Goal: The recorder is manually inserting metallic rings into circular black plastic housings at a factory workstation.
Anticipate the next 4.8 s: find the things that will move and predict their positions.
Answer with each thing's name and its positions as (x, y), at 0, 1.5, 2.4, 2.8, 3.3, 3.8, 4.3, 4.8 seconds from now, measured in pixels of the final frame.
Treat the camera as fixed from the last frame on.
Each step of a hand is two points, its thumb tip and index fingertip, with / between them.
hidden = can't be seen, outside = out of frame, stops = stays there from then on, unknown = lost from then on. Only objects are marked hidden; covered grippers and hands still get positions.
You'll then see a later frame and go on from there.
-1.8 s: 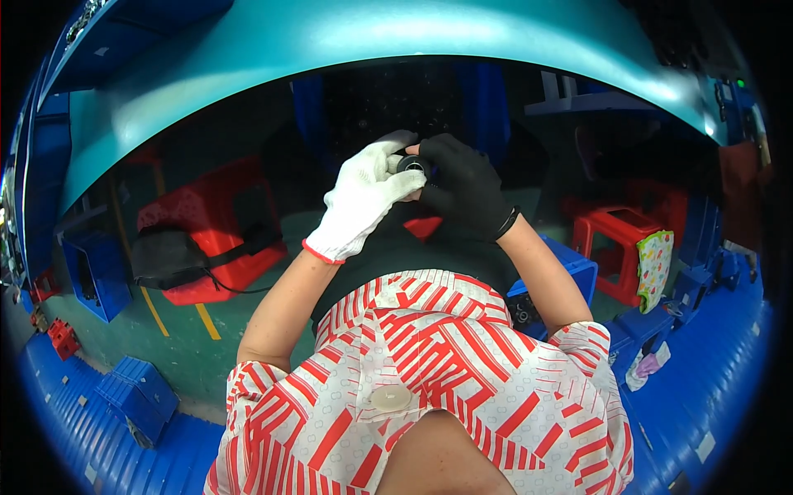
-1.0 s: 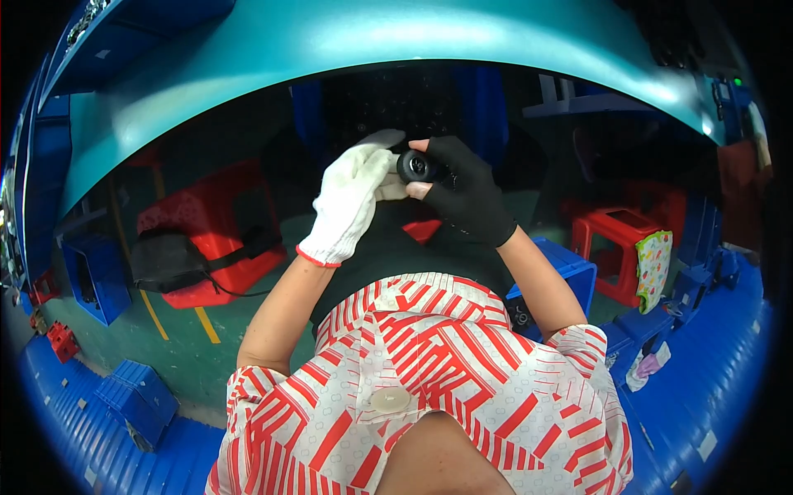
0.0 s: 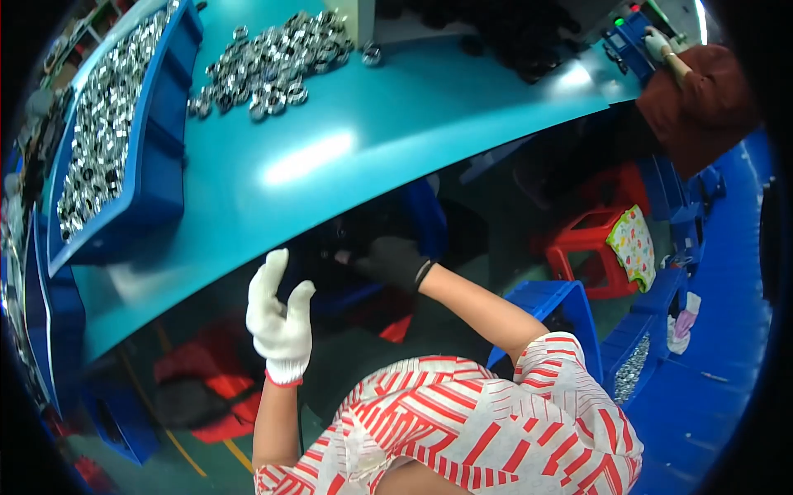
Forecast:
black ring-shaped tire housing: hidden (340, 305) (342, 295) (342, 298) (329, 299) (294, 292) (326, 291) (338, 290)
chrome ring hub: hidden hidden hidden hidden hidden hidden (329, 292) (345, 291)
left hand: (308, 282)/(281, 255) (362, 321)/(322, 273) (331, 306)/(331, 280) (342, 315)/(316, 280) (326, 311)/(323, 279) (269, 296)/(290, 272) (311, 296)/(322, 276) (327, 300)/(333, 280)
right hand: (343, 263)/(362, 262) (354, 295)/(342, 303) (352, 312)/(343, 272) (357, 314)/(341, 270) (340, 244)/(336, 212) (326, 99)/(330, 78) (344, 300)/(331, 275) (358, 302)/(347, 282)

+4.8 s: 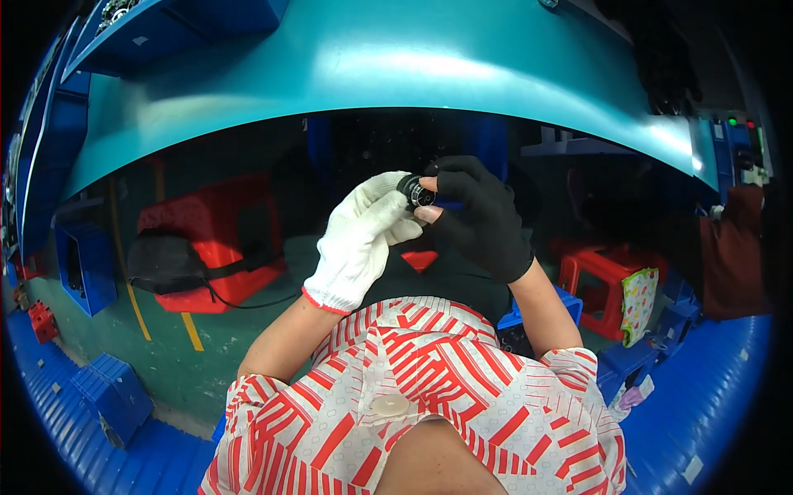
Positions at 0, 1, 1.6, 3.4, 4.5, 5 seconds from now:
black ring-shaped tire housing: (411, 191) (403, 206) (411, 203) (410, 198) (406, 211) (405, 210)
chrome ring hub: (420, 194) hidden hidden (410, 198) (406, 211) (410, 211)
left hand: (398, 196)/(405, 178) (412, 215)/(403, 189) (418, 213)/(416, 184) (408, 198)/(401, 175) (417, 214)/(416, 184) (415, 215)/(410, 187)
right hand: (427, 213)/(429, 185) (419, 220)/(420, 195) (418, 221)/(421, 198) (417, 220)/(416, 181) (413, 233)/(412, 195) (408, 232)/(410, 200)

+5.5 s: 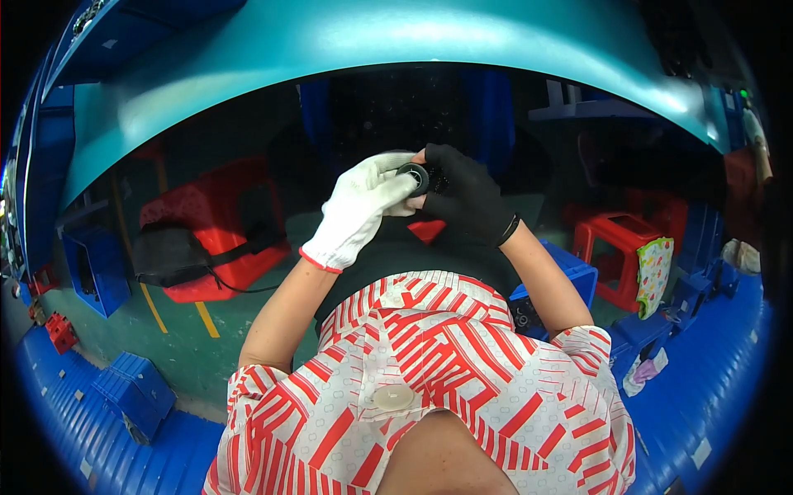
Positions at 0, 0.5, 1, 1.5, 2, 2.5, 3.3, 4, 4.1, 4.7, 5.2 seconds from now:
black ring-shaped tire housing: (413, 179) (413, 182) (419, 167) (421, 179) (419, 177) (418, 175) (413, 160) hidden hidden hidden hidden
chrome ring hub: (413, 179) (413, 182) (421, 167) (421, 179) (419, 177) (418, 175) (413, 160) hidden hidden hidden hidden
black ring-shaped tire housing: hidden hidden hidden hidden hidden hidden hidden hidden hidden outside (512, 82)
left hand: (412, 176)/(414, 158) (414, 181)/(415, 162) (399, 167)/(401, 145) (426, 205)/(417, 154) (423, 206)/(413, 150) (400, 176)/(406, 157) (395, 169)/(390, 147) (401, 14)/outside (390, 17)/outside (402, 12)/outside (432, 82)/(424, 44)
right hand: (417, 202)/(417, 159) (413, 205)/(415, 168) (417, 192)/(417, 147) (455, 167)/(396, 177) (448, 174)/(407, 172) (415, 198)/(419, 154) (413, 185)/(423, 139) outside outside outside (509, 120)/(526, 58)

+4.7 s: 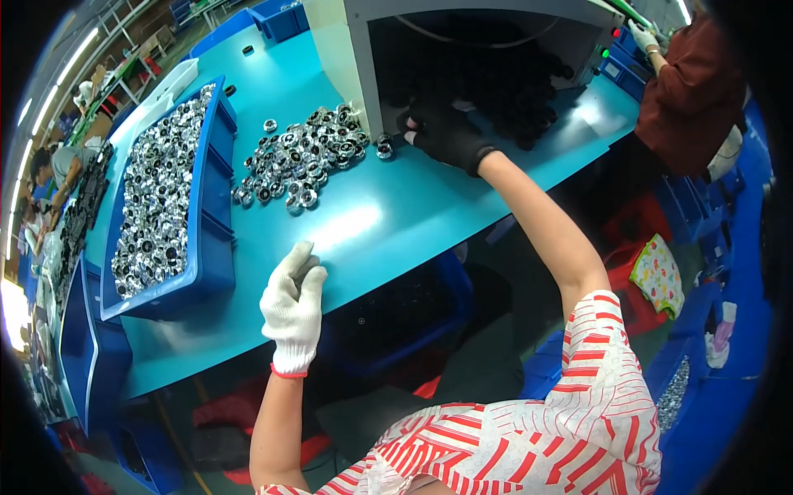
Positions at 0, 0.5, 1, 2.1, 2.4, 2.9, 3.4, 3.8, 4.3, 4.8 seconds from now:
black ring-shaped tire housing: (408, 123) (396, 288) (367, 358) (374, 378) (373, 368) (371, 351) (366, 349) (369, 353) (370, 349) (376, 358)
chrome ring hub: (385, 150) (385, 150) (385, 150) (385, 150) (385, 150) (385, 150) (366, 193) (346, 215) (346, 215) hidden
left hand: (321, 270)/(304, 246) (352, 312)/(341, 286) (363, 363)/(359, 342) (384, 377)/(385, 343) (382, 365)/(379, 334) (364, 352)/(372, 333) (348, 348)/(361, 336) (352, 352)/(365, 338) (356, 352)/(363, 336) (389, 362)/(372, 341)
right hand: (410, 137)/(414, 125) (406, 310)/(396, 268) (382, 370)/(369, 343) (381, 391)/(366, 362) (382, 380)/(366, 364) (388, 201)/(390, 186) (382, 170)/(385, 162) (380, 172)/(388, 160) (382, 354)/(371, 335) (392, 365)/(379, 348)

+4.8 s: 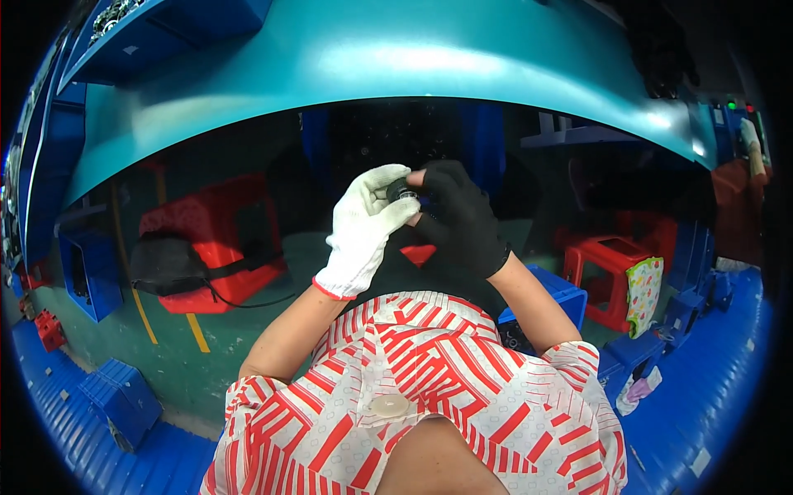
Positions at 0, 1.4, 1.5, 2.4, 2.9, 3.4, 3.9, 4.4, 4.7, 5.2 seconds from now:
black ring-shaped tire housing: (401, 193) (396, 196) (399, 197) (398, 207) (405, 207) (399, 210) (408, 207) (408, 203) (414, 202) (402, 197)
left hand: (417, 205)/(403, 170) (405, 198)/(394, 172) (409, 203)/(400, 176) (406, 213)/(400, 178) (419, 215)/(412, 176) stops
right hand: (417, 211)/(416, 180) (407, 218)/(408, 180) (411, 218)/(409, 182) (408, 232)/(404, 192) (410, 229)/(412, 196) (405, 235)/(409, 203) (411, 230)/(414, 196) (415, 228)/(411, 189) (412, 223)/(414, 184) (411, 217)/(416, 190)

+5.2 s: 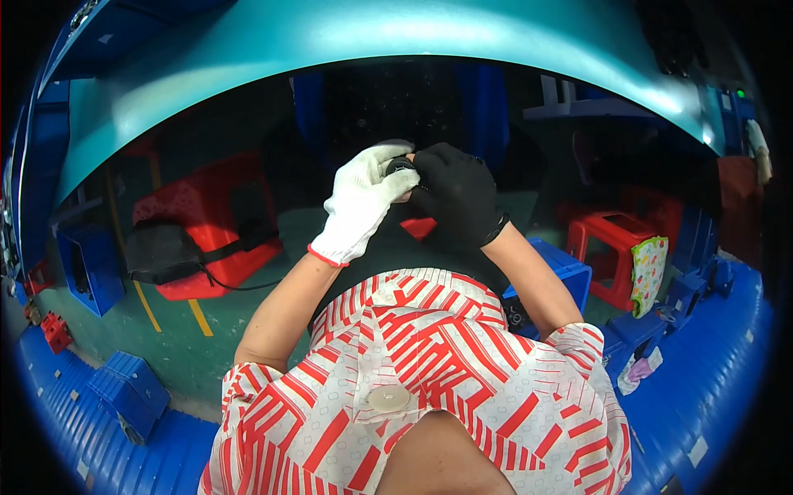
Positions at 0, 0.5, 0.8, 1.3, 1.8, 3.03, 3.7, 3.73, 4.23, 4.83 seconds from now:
black ring-shaped tire housing: (400, 170) (410, 175) (400, 171) (401, 174) (399, 171) (407, 173) (408, 175) (408, 175) (422, 165) (419, 170)
chrome ring hub: (400, 170) (408, 175) (402, 171) hidden hidden (408, 173) (409, 175) (409, 175) (424, 165) hidden
left hand: (416, 173)/(409, 149) (403, 165)/(403, 151) (405, 169)/(404, 148) (405, 172)/(401, 149) (404, 167)/(404, 147) (421, 178)/(409, 152) (422, 178)/(409, 146) (422, 178)/(409, 146) (403, 163)/(404, 146) (407, 170)/(404, 141)
right hand: (410, 190)/(415, 162) (415, 194)/(408, 154) (413, 195)/(410, 156) (403, 195)/(407, 156) (412, 190)/(411, 162) (412, 194)/(412, 159) (408, 196)/(409, 157) (408, 196)/(409, 157) (417, 188)/(424, 145) (423, 185)/(420, 158)

